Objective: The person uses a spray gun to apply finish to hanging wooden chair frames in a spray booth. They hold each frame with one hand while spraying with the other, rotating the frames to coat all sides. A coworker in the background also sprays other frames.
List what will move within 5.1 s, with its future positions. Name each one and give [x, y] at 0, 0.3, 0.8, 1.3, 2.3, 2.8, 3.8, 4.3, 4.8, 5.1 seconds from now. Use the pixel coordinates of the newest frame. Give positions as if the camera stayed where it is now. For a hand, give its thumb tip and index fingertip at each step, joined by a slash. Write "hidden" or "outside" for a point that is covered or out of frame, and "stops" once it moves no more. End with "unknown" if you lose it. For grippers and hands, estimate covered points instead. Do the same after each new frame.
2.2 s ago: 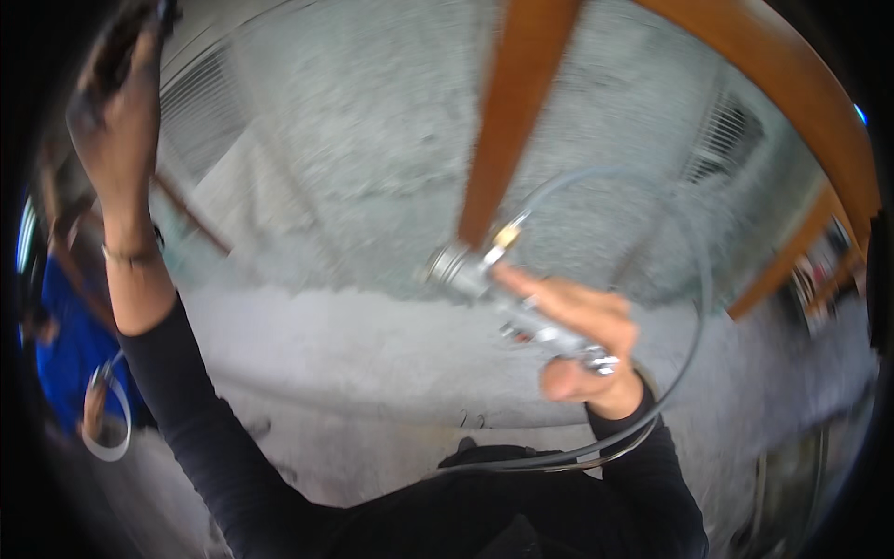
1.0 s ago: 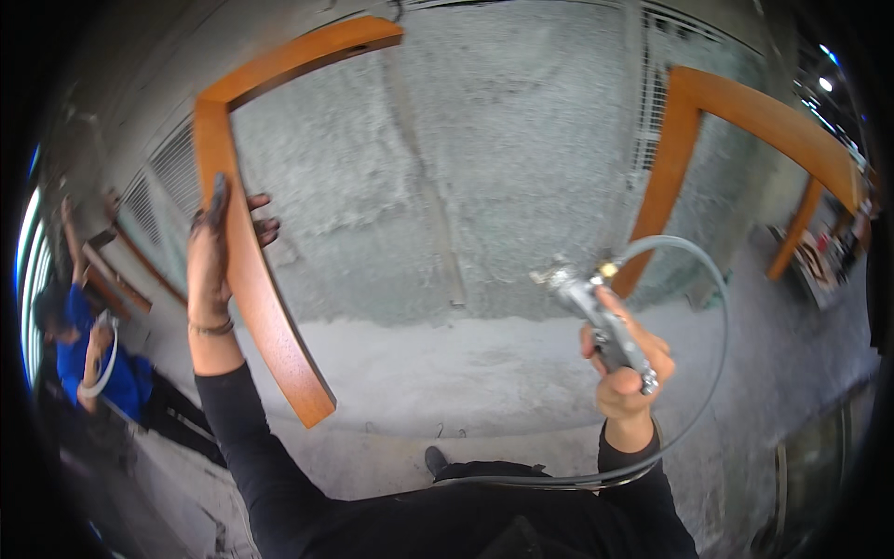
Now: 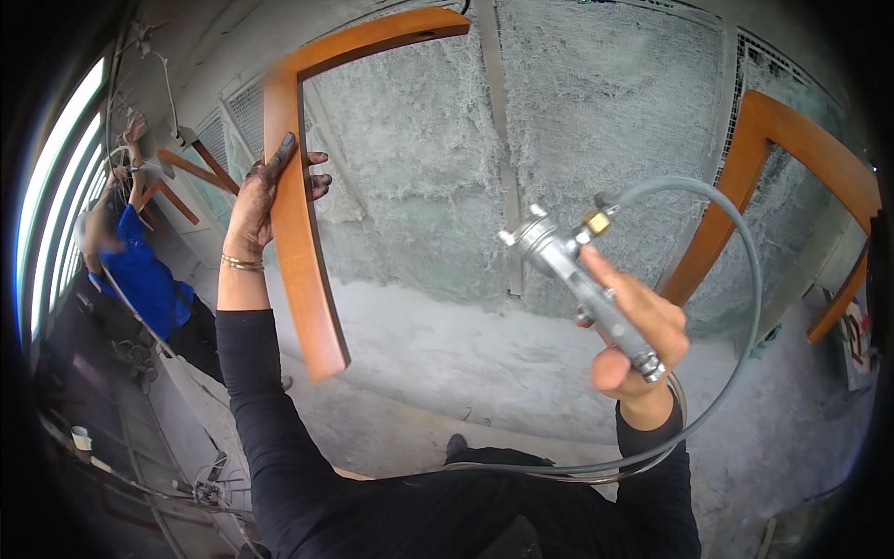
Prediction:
metal spray gun: [580, 286] [549, 232] [422, 262] [392, 268] [417, 161] outside [461, 56] [430, 69] [350, 119] [306, 12]
L-shaped wooden chair frame: [284, 112] [257, 87] [260, 89] [268, 103] [258, 98] [245, 107] [294, 66] [276, 82] stops
left hand: [288, 143]/[300, 139] [276, 151]/[274, 131] [271, 139]/[280, 130] [244, 126]/[289, 129] [245, 160]/[246, 135] [227, 152]/[237, 156] [280, 109]/[295, 90] [322, 206]/[354, 207] [351, 191]/[393, 206] [349, 195]/[382, 204]
right hand: [584, 394]/[594, 244] [562, 332]/[567, 209] [457, 366]/[468, 221] [381, 325]/[391, 247] [416, 177]/[428, 158] outside/[476, 2] [419, 105]/[515, 24] [376, 102]/[484, 41] [295, 153]/[401, 78] [231, 72]/[368, 15]

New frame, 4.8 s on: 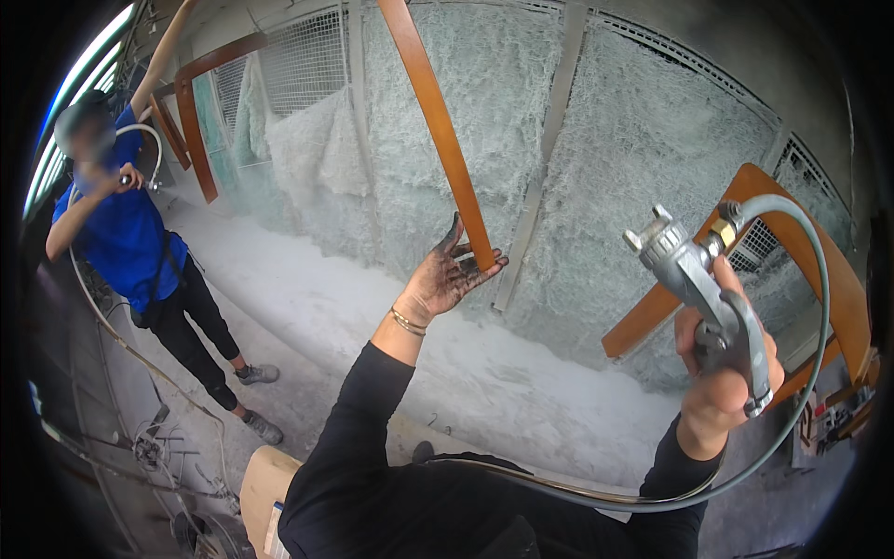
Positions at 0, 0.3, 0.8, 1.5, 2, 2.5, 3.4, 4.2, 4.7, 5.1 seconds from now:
metal spray gun: [701, 300] [791, 180] [664, 375] [648, 443] [584, 391] [552, 345] [550, 359] [309, 264] [478, 226] [416, 186]
L-shaped wooden chair frame: [408, 42] [392, 38] [397, 105] [373, 62] [366, 69] [280, 60] [370, 12] [329, 35] [308, 39] [236, 69]
left hand: [452, 219]/[481, 241] [436, 214]/[462, 231] [412, 217]/[444, 231] [423, 210]/[457, 218] [312, 170]/[326, 168] [168, 88]/[202, 78] [183, 124]/[196, 114] [183, 116]/[186, 106] [162, 109]/[163, 101] [145, 95]/[146, 84]
right hand: [732, 403]/[722, 249] [827, 365]/[754, 171] [668, 426]/[669, 349] [611, 540]/[689, 419] [571, 418]/[595, 370] [560, 389]/[566, 325] [549, 496]/[587, 323] [323, 377]/[346, 221] [458, 244]/[480, 214] [378, 260]/[417, 178]

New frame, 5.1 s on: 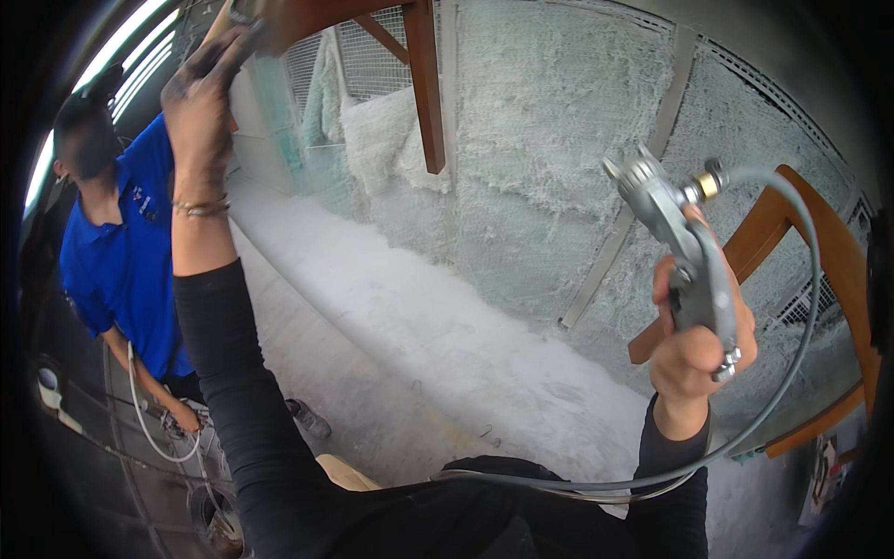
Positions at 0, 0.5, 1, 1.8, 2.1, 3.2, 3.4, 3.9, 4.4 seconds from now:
metal spray gun: [684, 252] [562, 374] [639, 448] [630, 434] [638, 484] [779, 497] [772, 495] [811, 461] [783, 469]
L-shaped wooden chair frame: [418, 28] [373, 43] stops
L-shaped wooden chair frame: [779, 200] [779, 200] [779, 200] [728, 171] [732, 178] hidden [797, 522] hidden hidden
left hand: [245, 44]/[244, 33] [385, 147]/[383, 138] [564, 363]/[563, 376] [558, 168]/[570, 143] [569, 186]/[575, 148] [616, 273]/[614, 291] [607, 271]/[602, 279] [602, 274]/[602, 292] [585, 260]/[588, 277]
right hand: [647, 328]/[665, 234] [556, 405]/[561, 354] [635, 454]/[633, 436] [632, 435]/[619, 426] [646, 483]/[623, 496] [763, 545]/[790, 468] [749, 541]/[781, 466] [799, 500]/[815, 433] [776, 511]/[790, 435]

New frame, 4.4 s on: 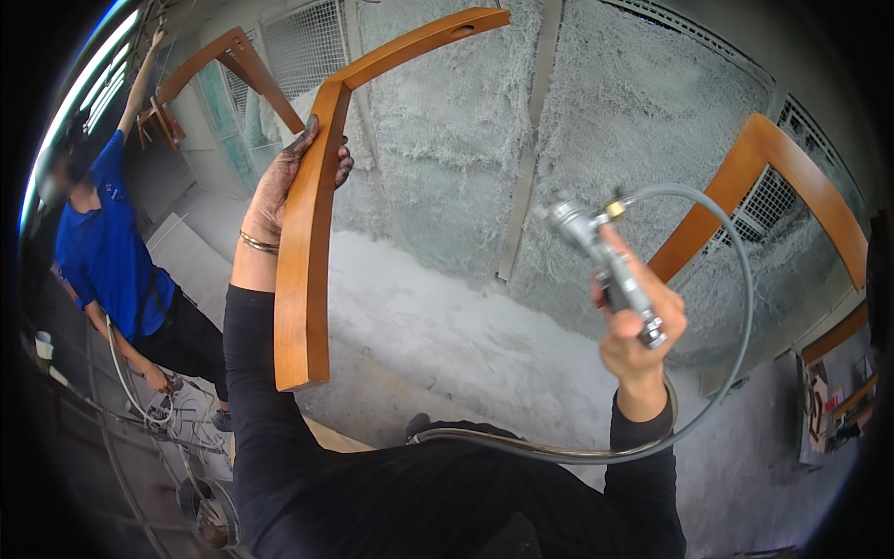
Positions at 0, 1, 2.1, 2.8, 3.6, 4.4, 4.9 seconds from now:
metal spray gun: [608, 268] [659, 157] [693, 183] [615, 160] [516, 277] [548, 311] [620, 281]
L-shaped wooden chair frame: [328, 119] [288, 54] [252, 69] [269, 61] [278, 142] [306, 139] [309, 119]
left hand: [313, 122]/[339, 140] [304, 138]/[303, 121] [286, 134]/[291, 112] [320, 121]/[327, 105] [284, 121]/[323, 114] [295, 114]/[331, 105] [295, 115]/[329, 107]
right hand: [620, 333]/[614, 232] [698, 177]/[661, 140] [763, 222]/[712, 160] [629, 182]/[629, 154] [535, 326]/[534, 256] [553, 388]/[557, 281] [695, 387]/[635, 244]

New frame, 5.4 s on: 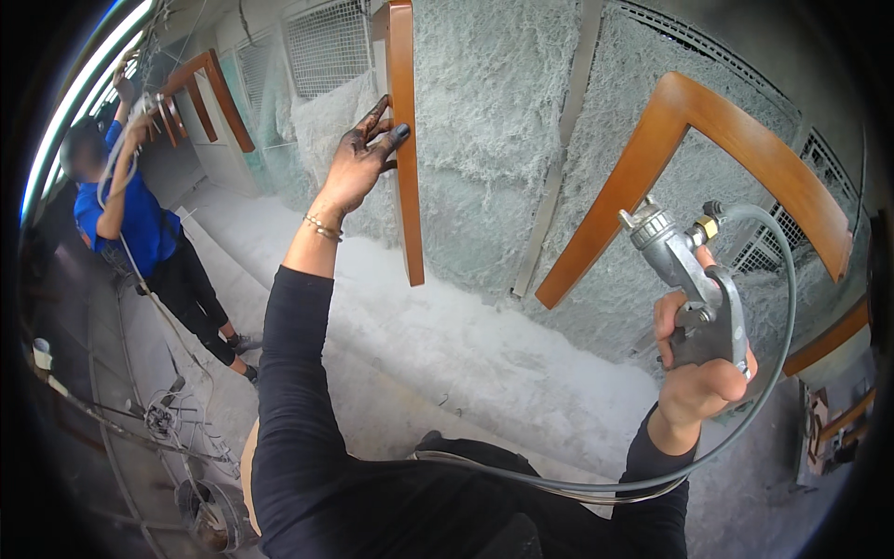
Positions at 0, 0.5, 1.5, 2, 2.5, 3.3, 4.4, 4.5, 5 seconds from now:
metal spray gun: [691, 279] [540, 232] [616, 225] [521, 341] [491, 351] [460, 213] [421, 121] [429, 122] [428, 157]
L-shaped wooden chair frame: [401, 56] [361, 70] [408, 85] [424, 40] [416, 41] [380, 60] [397, 30] [397, 29] [383, 38]
left hand: [404, 131]/[386, 101] [340, 124]/[342, 110] [385, 94]/[366, 69] [418, 79]/[412, 66] [407, 75]/[388, 60] [213, 80]/[221, 73] [255, 64]/[258, 59] [252, 63]/[255, 58] [238, 63]/[240, 58]
right hand: [736, 395]/[693, 250] [561, 296]/[565, 205] [613, 294]/[642, 220] [524, 344]/[518, 364] [500, 345]/[489, 365] [408, 292]/[494, 208] [381, 132]/[461, 117] [386, 138]/[471, 114] [403, 166]/[446, 153]

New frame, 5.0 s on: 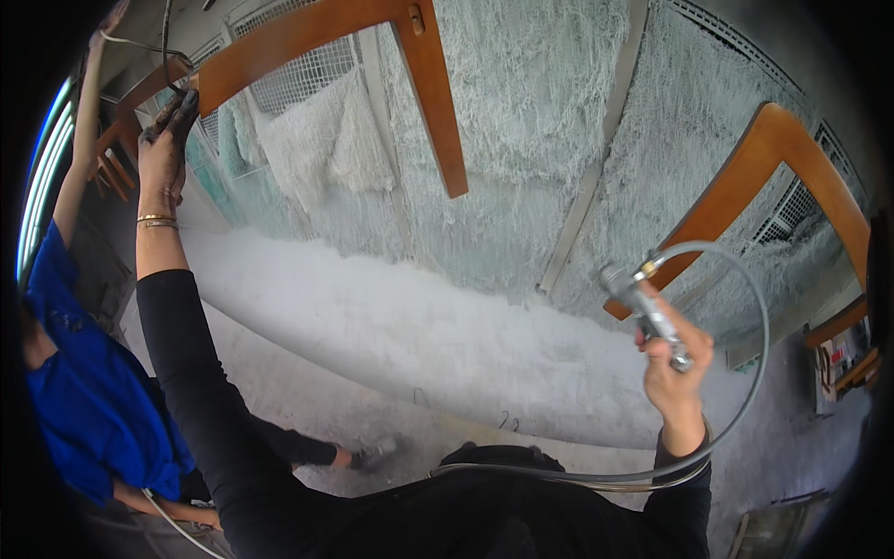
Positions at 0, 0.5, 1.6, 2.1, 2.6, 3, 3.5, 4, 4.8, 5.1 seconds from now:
metal spray gun: [647, 312] [626, 321] [593, 404] [623, 413] [624, 427] [626, 412] [641, 416] [652, 422] [774, 369] [808, 364]
L-shaped wooden chair frame: [416, 31] [403, 50] [270, 118] stops
L-shaped wooden chair frame: [765, 140] [765, 140] [765, 140] [765, 140] [765, 140] [765, 140] [765, 140] [765, 140] [727, 197] [701, 265]
left hand: [187, 102]/[188, 91] [155, 111]/[158, 99] [441, 276]/[451, 259] [549, 350]/[550, 367] [530, 384]/[527, 399] [502, 384]/[502, 378] [782, 398]/[788, 382] [518, 121]/[491, 63] [606, 194]/[563, 180] [493, 181]/[483, 194]
right hand: [638, 349]/[647, 287] [615, 345]/[619, 301] [597, 424]/[589, 394] [631, 421]/[619, 417] [627, 428]/[626, 442] [629, 412]/[630, 428] [629, 406]/[627, 423] [650, 426]/[643, 437] [775, 397]/[769, 358] [813, 402]/[804, 344]

